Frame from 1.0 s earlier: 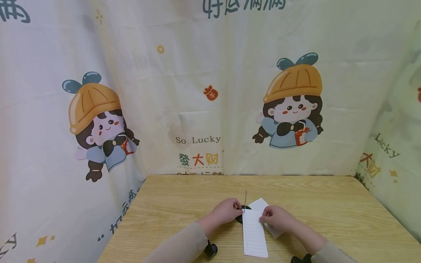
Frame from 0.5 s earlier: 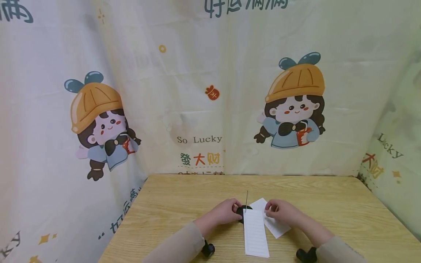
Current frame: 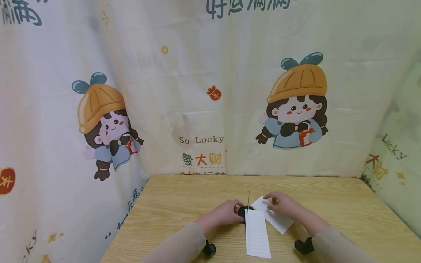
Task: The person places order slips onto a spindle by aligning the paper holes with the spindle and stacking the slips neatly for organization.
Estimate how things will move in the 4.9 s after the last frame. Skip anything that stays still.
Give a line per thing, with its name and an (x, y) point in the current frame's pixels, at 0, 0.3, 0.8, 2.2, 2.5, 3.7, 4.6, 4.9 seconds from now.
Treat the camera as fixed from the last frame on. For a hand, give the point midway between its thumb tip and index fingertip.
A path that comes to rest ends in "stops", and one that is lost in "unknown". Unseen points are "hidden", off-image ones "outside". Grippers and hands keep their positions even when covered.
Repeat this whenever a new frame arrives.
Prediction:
left hand: (244, 217) (245, 217) (245, 217) (245, 217) (244, 217) (244, 217) (243, 203) (244, 198)
right hand: (267, 206) (266, 204) (265, 205) (269, 209) (271, 208) (280, 197) (279, 193) (278, 193)

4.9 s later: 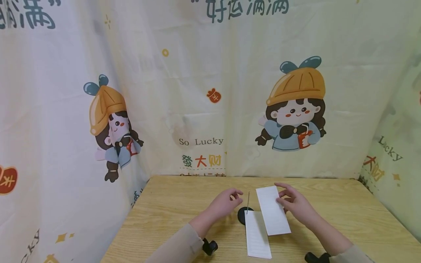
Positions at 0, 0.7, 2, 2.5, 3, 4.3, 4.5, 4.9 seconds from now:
white lined order slip: (272, 210) (266, 209) (258, 209) stops
left hand: (244, 199) (250, 195) stops
right hand: (277, 194) (271, 194) (266, 201) (265, 204) (265, 203) (264, 208) stops

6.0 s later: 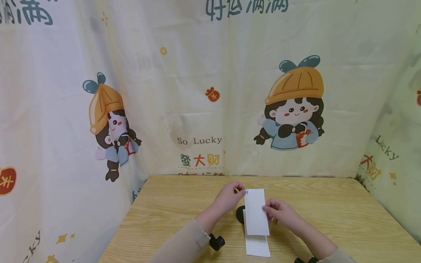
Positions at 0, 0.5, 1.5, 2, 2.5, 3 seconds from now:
white lined order slip: (257, 211) (256, 216) (256, 227) (256, 229) stops
left hand: (247, 194) (247, 198) (245, 209) (245, 211) (244, 213) (244, 214)
right hand: (264, 212) (264, 217) (265, 230) (265, 232) stops

